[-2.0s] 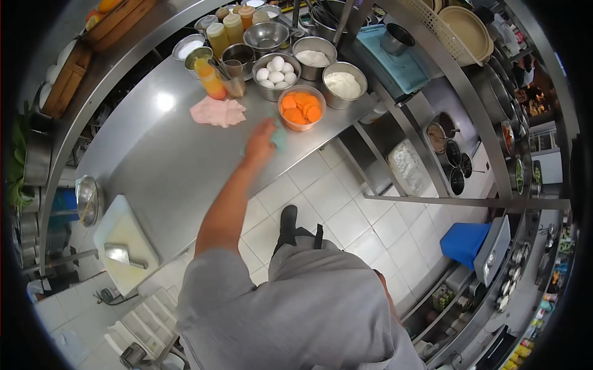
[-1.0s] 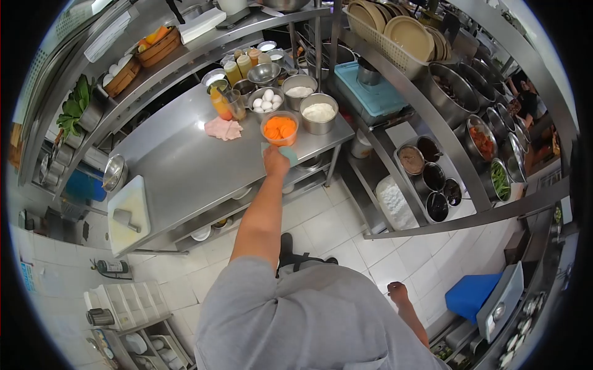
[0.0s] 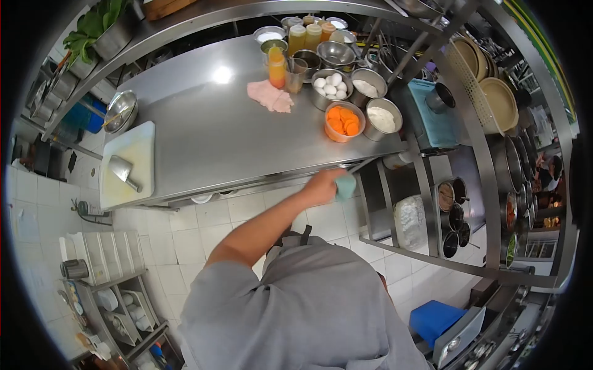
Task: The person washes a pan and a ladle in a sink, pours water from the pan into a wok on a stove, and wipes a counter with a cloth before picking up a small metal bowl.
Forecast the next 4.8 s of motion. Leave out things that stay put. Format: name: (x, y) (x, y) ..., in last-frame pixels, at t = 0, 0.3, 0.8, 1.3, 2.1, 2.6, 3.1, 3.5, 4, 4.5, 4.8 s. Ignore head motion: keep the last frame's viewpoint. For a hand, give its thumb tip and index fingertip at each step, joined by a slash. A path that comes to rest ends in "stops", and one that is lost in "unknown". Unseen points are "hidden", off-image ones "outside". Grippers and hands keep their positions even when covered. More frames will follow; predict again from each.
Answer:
green cloth: (344, 187) (313, 144) (324, 149) (309, 144) (304, 146) stops
left hand: (330, 184)/(346, 175) (310, 144)/(315, 137) (313, 152)/(320, 142) (308, 165)/(306, 152) (252, 334)/(250, 328) (259, 313)/(255, 311) (248, 319)/(246, 316) (248, 324)/(249, 320) (249, 327)/(249, 321) (251, 322)/(250, 318) (252, 321)/(252, 317)
right hand: (365, 277)/(365, 276) (357, 279)/(357, 277) (342, 287)/(344, 284) (347, 288)/(352, 285) (335, 327)/(337, 324) (326, 318)/(328, 315) (326, 326)/(329, 322) (324, 322)/(326, 318) (325, 327)/(328, 323) stops

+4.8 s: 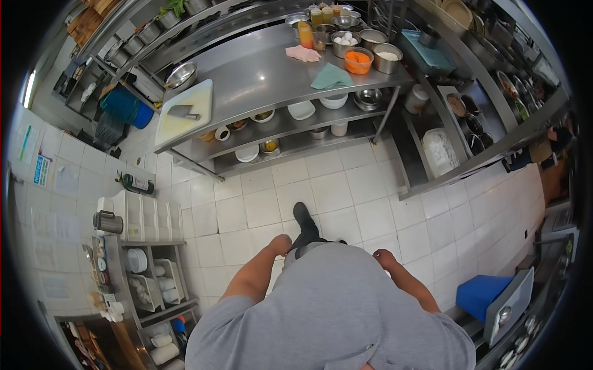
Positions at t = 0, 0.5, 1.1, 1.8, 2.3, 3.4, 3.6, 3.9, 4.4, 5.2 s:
small metal bowl: (368, 98) (368, 98) (368, 98) (368, 98) (368, 98) hidden hidden hidden hidden (368, 155)
left hand: (289, 253)/(290, 248) (288, 256)/(289, 249) (288, 254)/(289, 249) (287, 255)/(290, 249) (285, 217)/(285, 218) (310, 97)/(316, 78) (308, 98)/(315, 78) (308, 97)/(313, 80) (307, 97)/(311, 82) (310, 96)/(315, 78)
right hand: (371, 257)/(374, 256) (369, 256)/(372, 256) (370, 259)/(372, 258) (371, 259)/(373, 258) (370, 253)/(374, 254) (319, 216)/(320, 220) (323, 183)/(325, 186) (324, 142)/(326, 140) (322, 158)/(325, 158) (353, 196)/(359, 202)

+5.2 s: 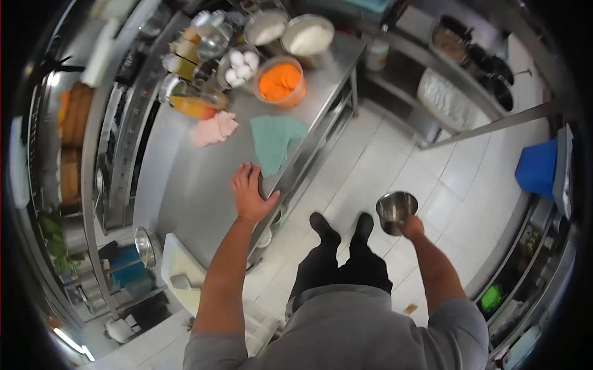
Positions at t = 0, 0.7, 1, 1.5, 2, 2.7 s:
small metal bowl: (397, 212) (405, 248) (407, 200) (447, 185) (479, 279) (565, 235)
left hand: (275, 193)/(257, 168) (291, 150)/(266, 133) (287, 152)/(267, 131) (284, 155)/(275, 138) (395, 180)/(397, 172) (516, 207)/(516, 204)
right hand: (395, 225)/(404, 223) (409, 244)/(420, 244) (411, 217)/(422, 220) (431, 218)/(442, 214) (443, 268)/(448, 271) (524, 245)/(526, 244)

